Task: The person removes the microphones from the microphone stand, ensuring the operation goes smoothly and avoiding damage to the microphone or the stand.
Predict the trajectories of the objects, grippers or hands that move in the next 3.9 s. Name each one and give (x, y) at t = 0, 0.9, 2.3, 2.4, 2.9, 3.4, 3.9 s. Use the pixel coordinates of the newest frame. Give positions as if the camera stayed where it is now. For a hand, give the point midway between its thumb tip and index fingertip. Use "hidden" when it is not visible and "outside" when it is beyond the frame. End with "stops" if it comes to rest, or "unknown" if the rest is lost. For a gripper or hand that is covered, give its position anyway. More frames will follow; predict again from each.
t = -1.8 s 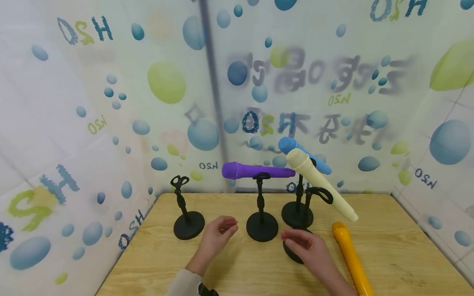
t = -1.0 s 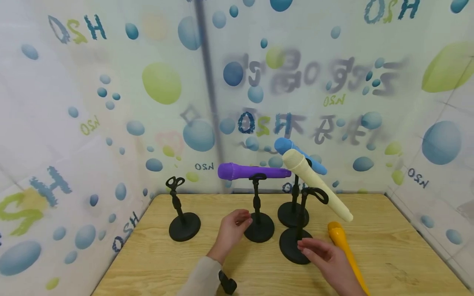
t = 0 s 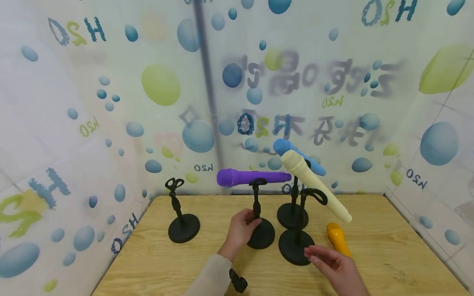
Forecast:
purple microphone: (253, 178) (248, 201) (269, 224) (271, 225) (278, 227) stops
black microphone stand: (257, 215) (251, 242) (270, 265) (271, 265) (276, 267) stops
left hand: (256, 217) (251, 244) (270, 268) (271, 268) (276, 272) stops
right hand: (306, 253) (308, 249) (299, 222) (295, 220) (277, 216) (260, 216) (249, 223)

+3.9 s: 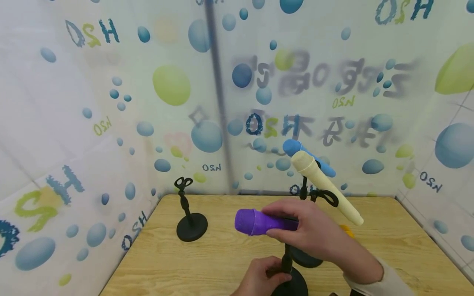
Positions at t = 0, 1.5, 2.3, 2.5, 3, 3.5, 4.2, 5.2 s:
purple microphone: (289, 228) (279, 226) (270, 225) (268, 224) (263, 224) (257, 223) (248, 222) (235, 222)
right hand: (259, 223) (245, 220) (236, 219) (235, 218) (229, 218) (222, 219) (214, 218) (199, 220)

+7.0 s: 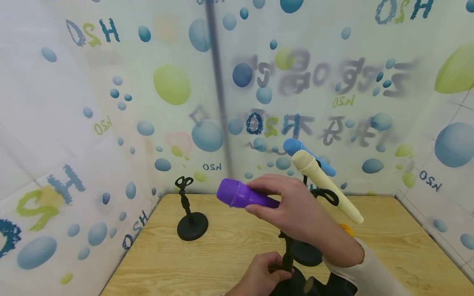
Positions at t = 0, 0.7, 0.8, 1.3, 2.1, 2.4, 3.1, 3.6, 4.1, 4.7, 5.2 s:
purple microphone: (276, 210) (309, 216) (316, 217) (344, 232) (372, 249) (377, 253) (377, 260) (374, 262) (374, 263) (378, 263) (381, 261)
black microphone stand: (287, 266) (289, 266) (290, 266) (294, 267) stops
right hand: (241, 198) (278, 199) (286, 199) (317, 206) (347, 219) (354, 224) (358, 234) (357, 243) (358, 247) (366, 248) (370, 245)

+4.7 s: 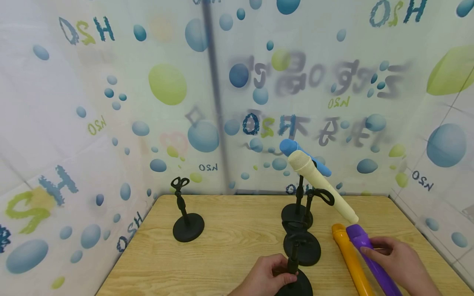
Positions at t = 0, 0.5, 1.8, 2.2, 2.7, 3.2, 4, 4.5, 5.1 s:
left hand: (293, 274) (293, 274) (292, 274) (292, 274) (292, 275) (289, 275) (285, 274) stops
right hand: (361, 247) (365, 244) (359, 248) (360, 249) (368, 238) (339, 238) (297, 244) (282, 251) (274, 257)

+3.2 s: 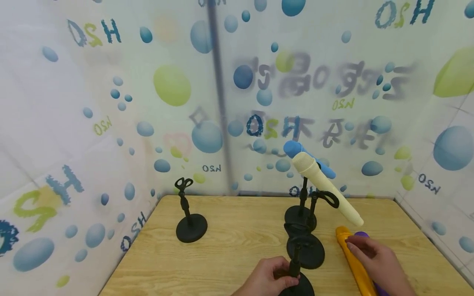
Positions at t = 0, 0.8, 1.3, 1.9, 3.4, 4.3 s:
right hand: (343, 241) (300, 247) (286, 253) (277, 259) stops

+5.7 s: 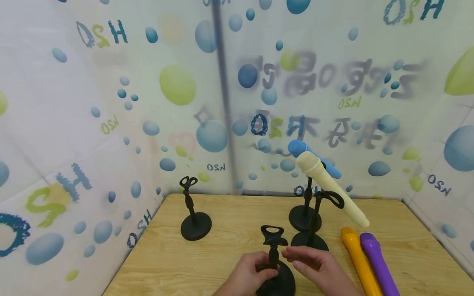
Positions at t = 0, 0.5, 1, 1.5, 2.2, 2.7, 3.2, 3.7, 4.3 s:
black microphone stand: (274, 261) (260, 255) (245, 242) (232, 228) (226, 218) (223, 215) (222, 212) stops
left hand: (275, 269) (261, 258) (245, 246) (232, 232) (224, 221) (222, 217) stops
right hand: (285, 253) (273, 250) (263, 248) (254, 246) (247, 248) (246, 249) (255, 249) (275, 250) (293, 250)

